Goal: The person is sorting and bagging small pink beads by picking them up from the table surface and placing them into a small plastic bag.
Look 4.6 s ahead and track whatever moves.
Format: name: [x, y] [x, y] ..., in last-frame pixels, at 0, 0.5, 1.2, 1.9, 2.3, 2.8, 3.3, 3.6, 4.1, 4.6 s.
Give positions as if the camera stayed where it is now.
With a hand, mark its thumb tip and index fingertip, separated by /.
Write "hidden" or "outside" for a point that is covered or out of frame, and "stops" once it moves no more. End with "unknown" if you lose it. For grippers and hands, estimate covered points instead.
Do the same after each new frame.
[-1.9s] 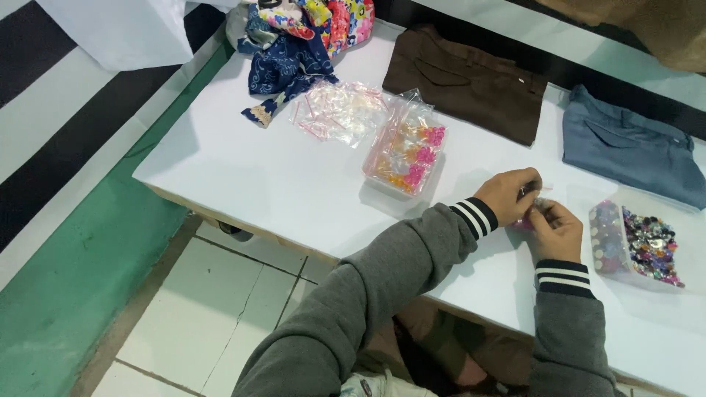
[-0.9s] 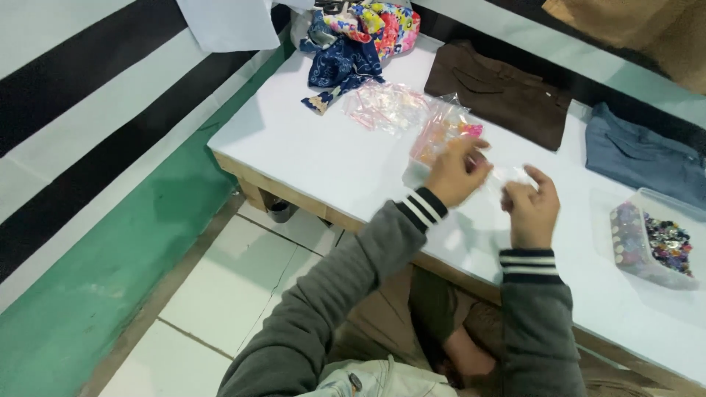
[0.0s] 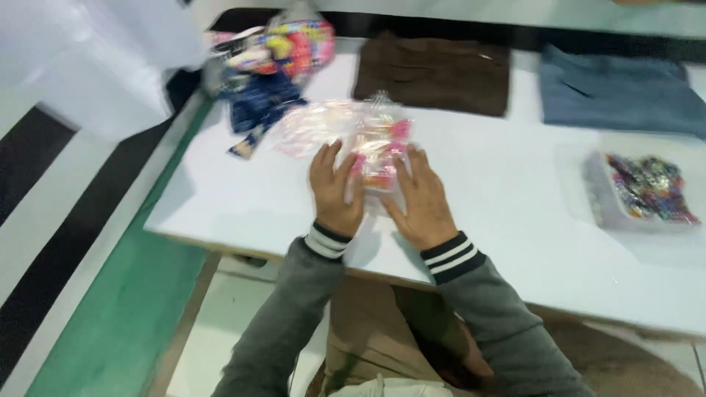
pink bead: hidden hidden hidden hidden hidden hidden hidden [645, 148] [648, 149] [538, 151]
left hand: [358, 174]/[355, 154] [524, 277]/[528, 231] [619, 180]/[649, 170] [638, 153]/[655, 143] [637, 155]/[653, 142] [649, 158]/[658, 145] [646, 153]/[648, 146] [648, 152]/[652, 145] [643, 155]/[653, 141] [538, 151]/[537, 151]
right hand: [382, 197]/[394, 156] [548, 277]/[572, 240] outside [669, 163]/[664, 152] [666, 160]/[669, 141] [669, 154]/[669, 124] [643, 187]/[637, 178] [664, 168]/[658, 160] [653, 156]/[665, 131] [630, 141]/[631, 140]

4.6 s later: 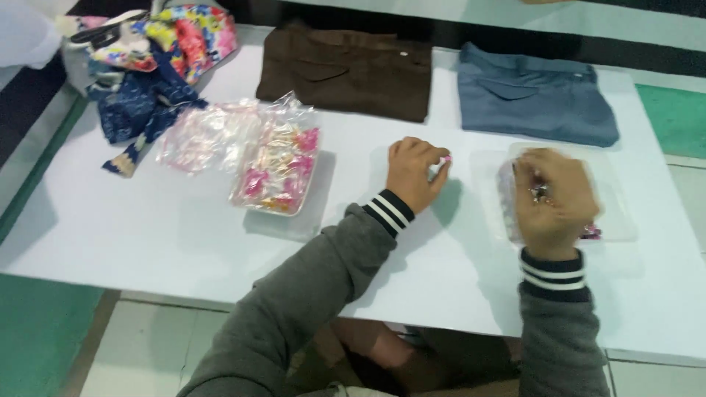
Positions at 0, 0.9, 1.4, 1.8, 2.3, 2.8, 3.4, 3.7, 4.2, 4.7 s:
pink bead: [448, 160] [399, 161] stops
left hand: [447, 161]/[448, 160] [391, 179]/[384, 171] [409, 213]/[401, 219] [473, 278]/[467, 275] [562, 201]/[556, 200] [537, 179]/[533, 186] [540, 187]/[539, 184] [566, 170]/[563, 168] [552, 182]/[556, 180] [541, 185]/[538, 188]
right hand: [523, 159]/[525, 158] [416, 175]/[425, 161] [427, 212]/[431, 232] [495, 279]/[491, 292] [616, 208]/[601, 199] [578, 206]/[566, 190] [584, 187]/[574, 179] [590, 178]/[580, 167] [591, 176]/[587, 167] [577, 195]/[570, 182]

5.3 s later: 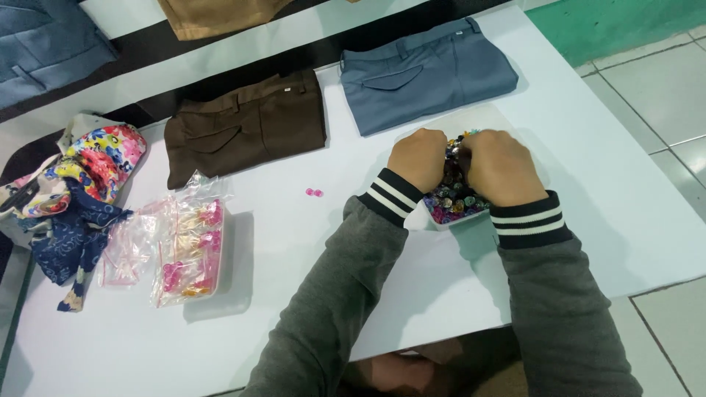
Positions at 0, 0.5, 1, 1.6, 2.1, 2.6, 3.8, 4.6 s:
pink bead: hidden [438, 125] [305, 215] [307, 205] stops
pink bead: hidden hidden [343, 194] [317, 203] stops
left hand: [434, 157]/[430, 161] [439, 130]/[440, 118] [301, 221]/[301, 214] [304, 213]/[304, 202] [336, 245]/[330, 249] [393, 227]/[393, 226] [438, 162]/[450, 155] [434, 165]/[444, 167]
right hand: [478, 164]/[466, 154] [466, 125]/[466, 113] [332, 198]/[335, 202] [307, 214]/[308, 196] [342, 226]/[353, 245] [455, 274]/[466, 277] [524, 204]/[523, 199] [461, 157]/[460, 149]

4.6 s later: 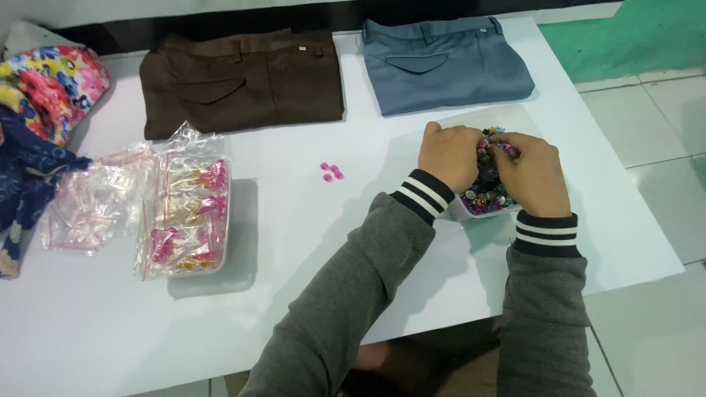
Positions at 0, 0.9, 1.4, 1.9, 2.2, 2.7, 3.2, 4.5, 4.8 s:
pink bead: hidden hidden hidden hidden hidden hidden [475, 117] [322, 182] [320, 186]
left hand: [466, 153]/[473, 156] [471, 147]/[484, 137] [461, 157]/[464, 157] [473, 151]/[475, 152] [463, 154]/[464, 157] [485, 136]/[493, 129] [478, 124]/[479, 114] [320, 186]/[318, 173] [313, 181]/[314, 171]
right hand: [494, 149]/[492, 140] [504, 139]/[496, 141] [498, 154]/[490, 148] [492, 166]/[483, 150] [490, 173]/[482, 160] [501, 148]/[495, 136] [514, 137]/[510, 129] [333, 182]/[335, 177] [342, 176]/[339, 170]

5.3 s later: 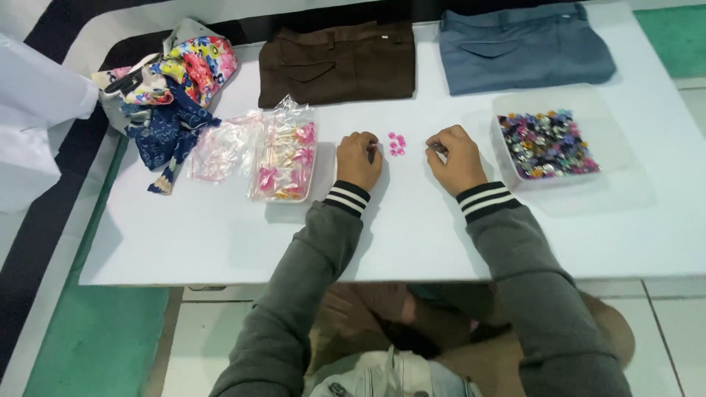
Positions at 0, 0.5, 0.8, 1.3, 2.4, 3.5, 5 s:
left hand: [375, 151]/[375, 145] [379, 203]/[380, 192] [399, 244]/[387, 208] [471, 259]/[476, 234] [533, 118]/[539, 106] [546, 118]/[549, 104] [549, 113]/[553, 107]
right hand: [430, 150]/[429, 145] [421, 221]/[425, 198] [412, 244]/[425, 210] [475, 246]/[473, 231] [567, 101]/[570, 88] [571, 76]/[543, 101] [570, 93]/[567, 80]

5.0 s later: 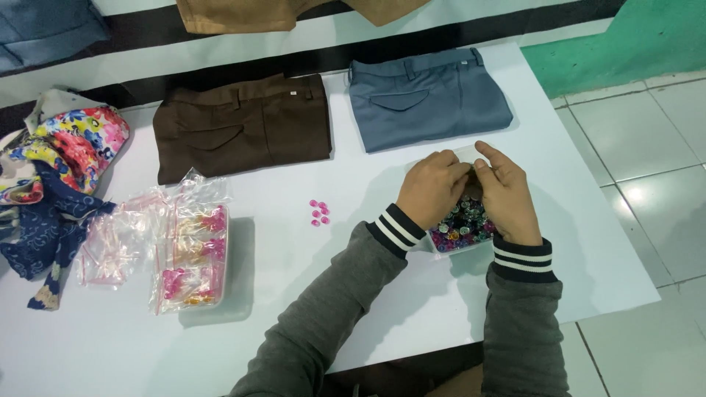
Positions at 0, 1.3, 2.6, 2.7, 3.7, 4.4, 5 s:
left hand: [464, 179]/[467, 171] [446, 170]/[449, 166] [399, 200]/[400, 211] [393, 214]/[390, 226] [314, 245]/[310, 238] [313, 248]/[303, 216] [309, 243]/[304, 210]
right hand: [479, 163]/[476, 145] [458, 202]/[451, 185] [492, 153]/[492, 162] [493, 161]/[490, 165] [309, 235]/[305, 232] [318, 234]/[312, 212] [320, 233]/[317, 210]

